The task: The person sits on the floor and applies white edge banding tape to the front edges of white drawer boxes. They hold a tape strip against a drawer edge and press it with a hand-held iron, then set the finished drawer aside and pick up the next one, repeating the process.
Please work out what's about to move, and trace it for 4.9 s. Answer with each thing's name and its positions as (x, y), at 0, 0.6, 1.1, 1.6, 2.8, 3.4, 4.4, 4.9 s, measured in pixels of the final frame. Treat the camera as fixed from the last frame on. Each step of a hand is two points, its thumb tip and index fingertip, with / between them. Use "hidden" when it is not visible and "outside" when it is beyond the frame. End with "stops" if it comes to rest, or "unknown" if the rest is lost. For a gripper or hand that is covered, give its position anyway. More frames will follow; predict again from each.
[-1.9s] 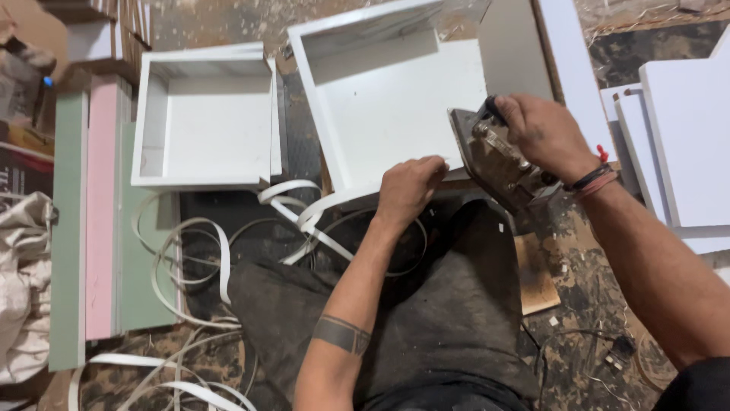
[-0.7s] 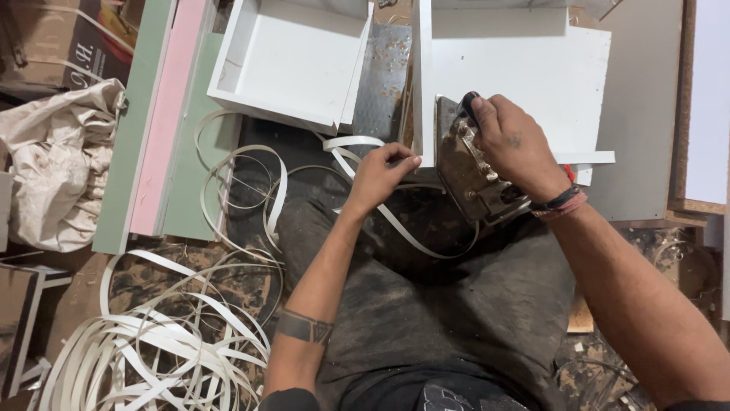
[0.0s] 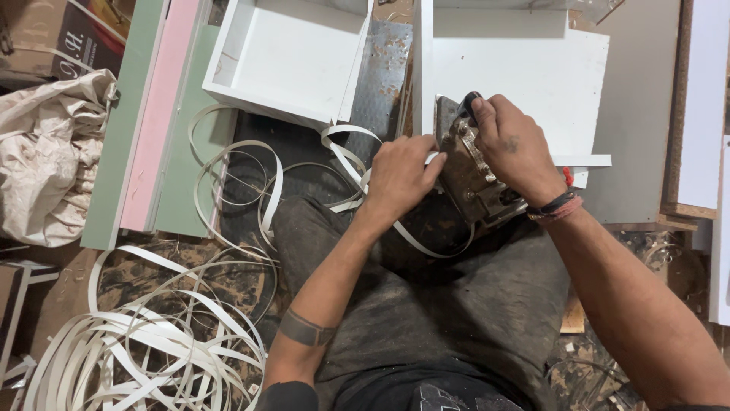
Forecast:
hand-held metal iron: (477, 163) (484, 172) (510, 170) (574, 174) (699, 242) (626, 297) (613, 295) (613, 295)
white drawer box with banded edges: (502, 74) (502, 74) (502, 74) (621, 78) (630, 94) (638, 90) (577, 80) (575, 81)
white edge banding tape strip: (356, 166) (374, 186) (394, 170) stops
left hand: (444, 156)/(432, 151) (415, 226)/(410, 209) (466, 180)/(470, 165) (538, 177)/(538, 165) (543, 180)/(539, 172) (548, 176)/(547, 168) (526, 183)/(524, 161) (633, 190)/(645, 154)
right hand: (478, 100)/(485, 125) (489, 113)/(494, 136) (536, 119)/(538, 138) (640, 115)/(632, 130) outside (661, 258)/(667, 262) (663, 111)/(623, 135) (664, 110)/(634, 124)

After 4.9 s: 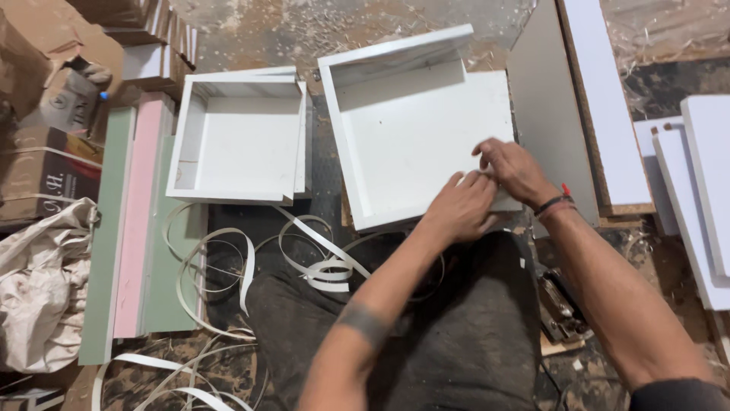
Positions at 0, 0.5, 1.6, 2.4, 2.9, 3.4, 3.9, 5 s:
white drawer box with banded edges: (405, 131) (403, 133) (406, 134) (398, 180) (300, 152) (215, 151) (226, 140) (238, 151)
white drawer box with chipboard edges: (490, 105) (490, 105) (490, 105) (490, 105) (490, 105) (490, 105) (490, 105) (426, 150)
left hand: (490, 218)/(489, 181) (377, 226)/(377, 199) (389, 239)/(376, 192) (286, 228)/(309, 221) (218, 244)/(165, 221) (245, 202)/(247, 180) (245, 201)/(245, 169) (348, 218)/(331, 206)
right hand: (483, 141)/(475, 155) (386, 202)/(387, 172) (489, 180)/(481, 158) (445, 283)/(439, 267) (459, 285)/(453, 275) (436, 294)/(430, 288) (423, 297)/(418, 293) (493, 207)/(493, 207)

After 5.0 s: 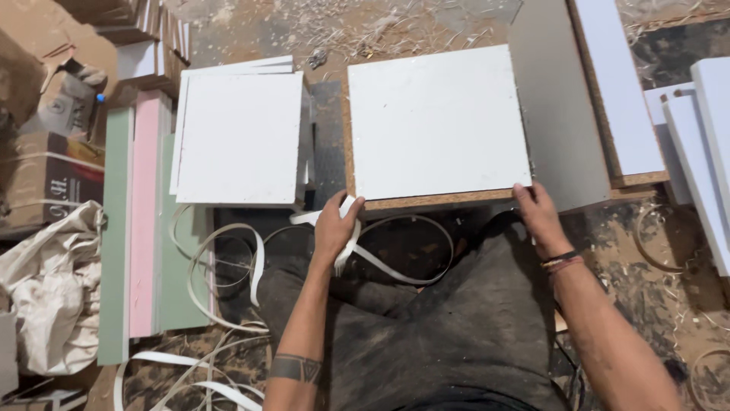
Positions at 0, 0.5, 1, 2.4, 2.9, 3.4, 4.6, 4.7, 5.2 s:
white drawer box with chipboard edges: (437, 126) (443, 128) (441, 124) (428, 175) (433, 179) (426, 151) (428, 138) stops
white edge banding tape strip: (348, 240) (348, 240) (348, 240) (344, 227) (334, 197) (327, 230) (391, 214) (395, 209) (371, 216)
left hand: (363, 197)/(343, 188) (367, 201)/(352, 195) (372, 199)/(351, 184) (325, 178)/(316, 160) (338, 192)/(330, 184) (309, 234)/(304, 225) (374, 229)/(374, 212) (374, 229)/(374, 212) (477, 216)/(479, 192)
right hand: (513, 177)/(512, 177) (520, 178)/(527, 175) (535, 122)/(529, 122) (519, 236)/(507, 205) (404, 288)/(425, 227) (501, 213)/(476, 202) (551, 181)/(556, 172) stops

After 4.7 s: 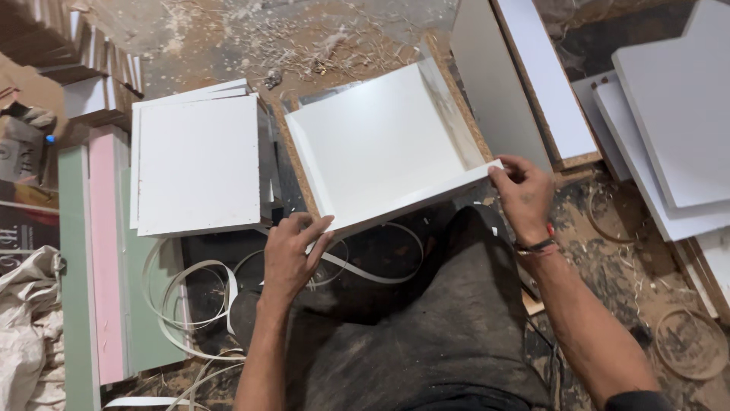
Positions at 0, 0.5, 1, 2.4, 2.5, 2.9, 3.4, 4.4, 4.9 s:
hand-held metal iron: (528, 280) (528, 280) (528, 280) (514, 169) (505, 171) (424, 201) (482, 173) (351, 227) (347, 225)
white edge banding tape strip: (365, 216) (347, 220) (357, 218) (341, 226) (339, 226) (299, 253) (286, 257) (247, 281) (242, 287)
left hand: (331, 233)/(330, 216) (430, 208)/(428, 186) (441, 196)/(446, 185) (444, 190)/(437, 190) (439, 191)/(435, 190) (378, 218)/(370, 217) (365, 222)/(362, 218) (319, 246)/(305, 231) (317, 240)/(308, 233)
right hand: (493, 168)/(499, 158) (491, 165)/(496, 156) (579, 172)/(568, 177) (512, 127)/(516, 125) (498, 128)/(505, 124) (406, 162)/(417, 162) (471, 131)/(475, 120) (337, 194)/(351, 186) (335, 186)/(347, 177)

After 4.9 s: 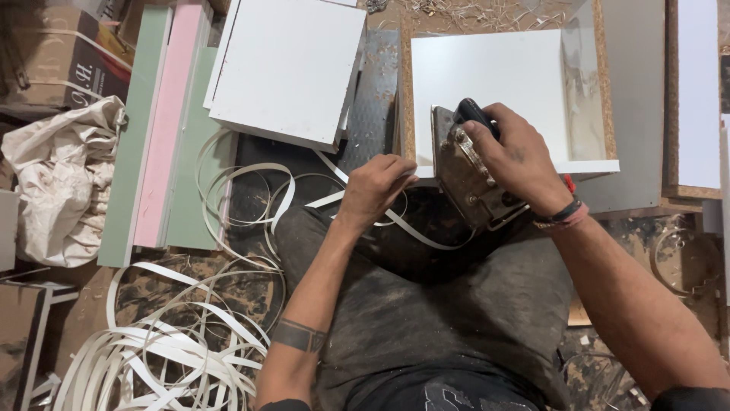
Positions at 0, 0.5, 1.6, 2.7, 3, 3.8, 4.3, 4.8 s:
hand-held metal iron: (473, 169) (456, 161) (431, 157) (447, 154) (468, 157) (694, 203) (617, 277) (616, 274)
white drawer box with chipboard edges: (502, 97) (502, 97) (502, 97) (502, 97) (502, 97) (502, 97) (502, 97) (523, 84)
white edge banding tape strip: (333, 196) (384, 161) (372, 159) (357, 166) (400, 136) stops
left hand: (416, 177)/(410, 167) (413, 161)/(404, 141) (401, 152)/(395, 151) (372, 181)/(363, 158) (408, 167)/(405, 149) (420, 163)/(416, 153) (427, 161)/(422, 149) (514, 130)/(510, 112)
right hand: (469, 125)/(477, 121) (453, 116)/(463, 117) (433, 113)/(448, 112) (435, 114)/(451, 112) (458, 118)/(475, 116) (705, 171)/(690, 171) (590, 246)/(595, 243) (533, 112)/(537, 120)

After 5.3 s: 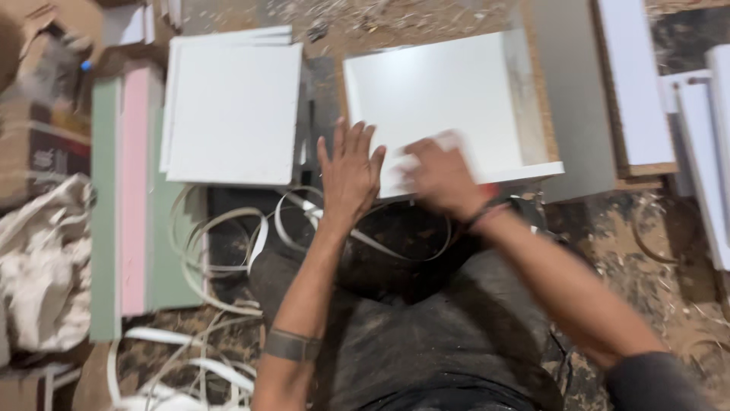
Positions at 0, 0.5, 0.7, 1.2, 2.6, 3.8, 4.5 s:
white drawer box with chipboard edges: (445, 108) (431, 114) (439, 113) (432, 113) (432, 115) (420, 131) (422, 129)
left hand: (381, 150)/(371, 129) (373, 147)/(370, 128) (352, 142)/(363, 124) (394, 158)/(376, 129) (385, 218)/(380, 166) (445, 225)/(438, 217) (476, 207)/(482, 189)
right hand: (404, 176)/(399, 165) (499, 178)/(499, 128) (424, 214)/(426, 150) (517, 159)/(519, 125) (532, 136)/(548, 98) (473, 197)/(502, 164) (521, 157)/(527, 117)

